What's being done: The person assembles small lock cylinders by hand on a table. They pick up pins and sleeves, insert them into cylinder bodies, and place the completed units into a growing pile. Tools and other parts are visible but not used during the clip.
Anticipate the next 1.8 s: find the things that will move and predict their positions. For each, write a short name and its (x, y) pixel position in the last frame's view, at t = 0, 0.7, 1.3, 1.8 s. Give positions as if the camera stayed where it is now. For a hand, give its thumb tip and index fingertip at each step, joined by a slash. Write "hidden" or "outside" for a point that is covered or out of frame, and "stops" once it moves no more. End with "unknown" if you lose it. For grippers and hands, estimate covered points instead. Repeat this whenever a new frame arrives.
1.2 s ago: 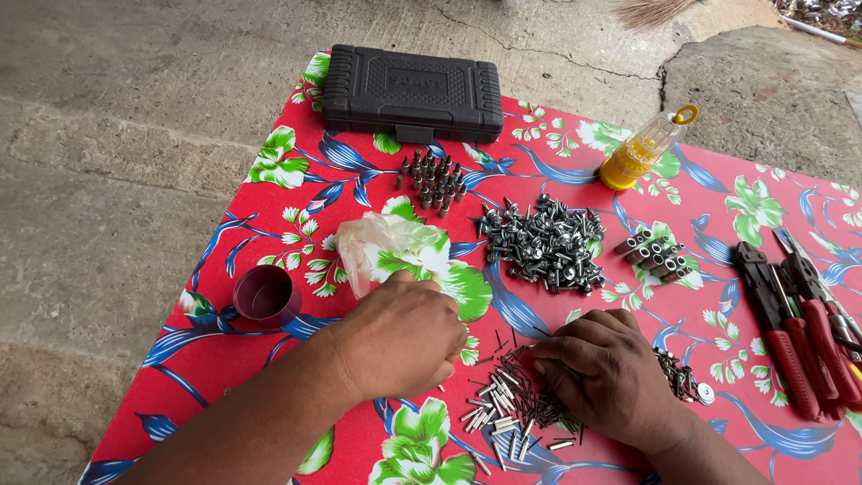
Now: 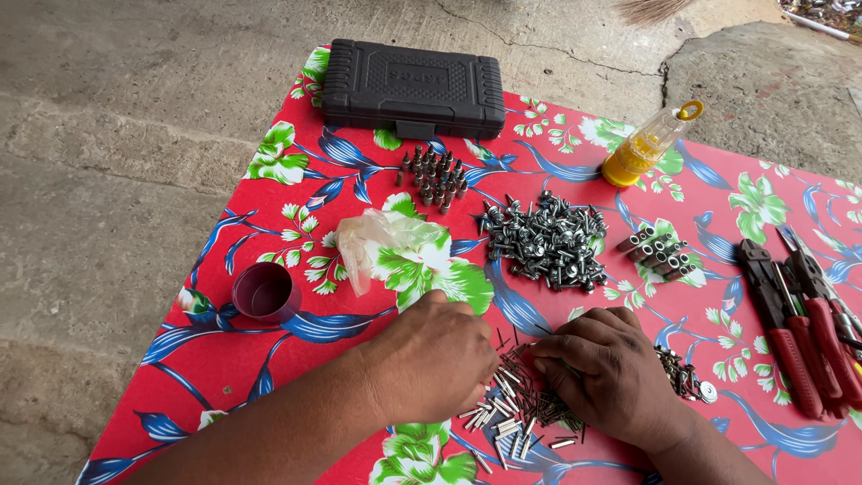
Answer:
small silver metal pin: (469, 414) (487, 409) hidden hidden
left hand: (479, 389)/(467, 378) (476, 420)/(467, 394) (445, 411)/(439, 392) (453, 414)/(453, 414)

